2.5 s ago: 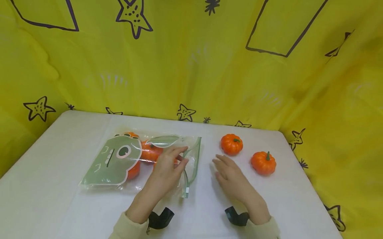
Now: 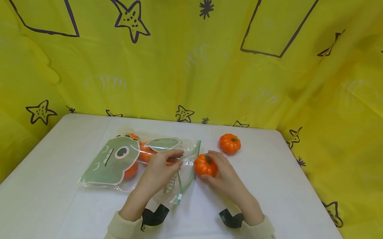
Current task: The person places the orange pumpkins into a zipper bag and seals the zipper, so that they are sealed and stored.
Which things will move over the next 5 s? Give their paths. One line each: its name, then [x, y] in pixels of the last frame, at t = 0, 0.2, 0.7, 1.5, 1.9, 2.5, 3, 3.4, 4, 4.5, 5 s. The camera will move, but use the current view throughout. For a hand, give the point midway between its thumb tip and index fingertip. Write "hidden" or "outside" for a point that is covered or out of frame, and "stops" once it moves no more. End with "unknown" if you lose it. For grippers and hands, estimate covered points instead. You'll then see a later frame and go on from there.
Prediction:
small orange pumpkin: [205, 166] [203, 167] [197, 165] [192, 166] [189, 166] [183, 161] [149, 174] stops
right hand: [207, 166] [202, 167] [199, 166] [199, 171] [200, 177] [195, 174] [191, 178] [201, 173] [228, 154] [235, 144] [227, 146]

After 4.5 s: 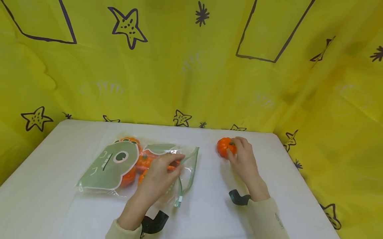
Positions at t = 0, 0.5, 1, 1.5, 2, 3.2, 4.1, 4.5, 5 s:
clear zipper bag with green cartoon print: [139, 169] [139, 168] [140, 168] [140, 168] [138, 168] [144, 170] stops
small orange pumpkin: [147, 180] [147, 180] [147, 180] [147, 180] [147, 180] [153, 181] [138, 186] [136, 187] [135, 187]
small orange pumpkin: [227, 148] [226, 148] [222, 149] [218, 159] [203, 168] [192, 174] hidden hidden [158, 178]
left hand: [186, 162] [186, 163] [187, 163] [187, 163] [187, 162] [193, 166] [196, 167] [192, 165] [195, 169]
right hand: [232, 147] [225, 149] [223, 149] [218, 160] [203, 169] [194, 175] [188, 185] [190, 186] [199, 180]

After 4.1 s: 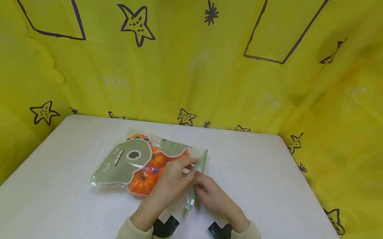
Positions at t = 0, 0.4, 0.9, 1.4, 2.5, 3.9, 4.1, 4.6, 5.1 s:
clear zipper bag with green cartoon print: [152, 166] [151, 167] [151, 168] [151, 170] [156, 176] [159, 171] stops
small orange pumpkin: [142, 183] [141, 183] [139, 183] [139, 185] [148, 192] [155, 190] stops
small orange pumpkin: hidden hidden [163, 176] [165, 179] [174, 183] [178, 176] stops
left hand: [200, 166] [196, 164] [199, 168] [203, 187] [203, 202] [204, 185] [205, 186] [205, 185] [207, 189]
right hand: [191, 184] [193, 185] [202, 179] [212, 167] [211, 151] [211, 203] [211, 203] [214, 204] [215, 198]

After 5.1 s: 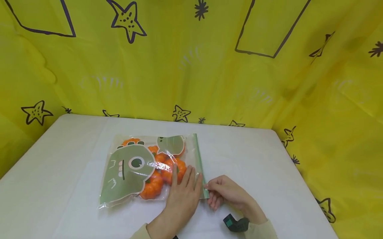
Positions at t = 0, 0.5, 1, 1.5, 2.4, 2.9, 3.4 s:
clear zipper bag with green cartoon print: [154, 168] [158, 171] [159, 178] [163, 186] [168, 192] [170, 181] [174, 180]
small orange pumpkin: [151, 186] [153, 188] [154, 199] [157, 206] [158, 214] [165, 200] hidden
small orange pumpkin: [174, 171] [177, 175] [179, 184] [184, 191] [186, 200] [189, 182] [188, 170]
left hand: [202, 184] [205, 192] [208, 202] [217, 218] [221, 229] [217, 196] [212, 194]
right hand: [210, 192] [208, 183] [210, 176] [216, 169] [226, 162] [222, 176] [223, 187]

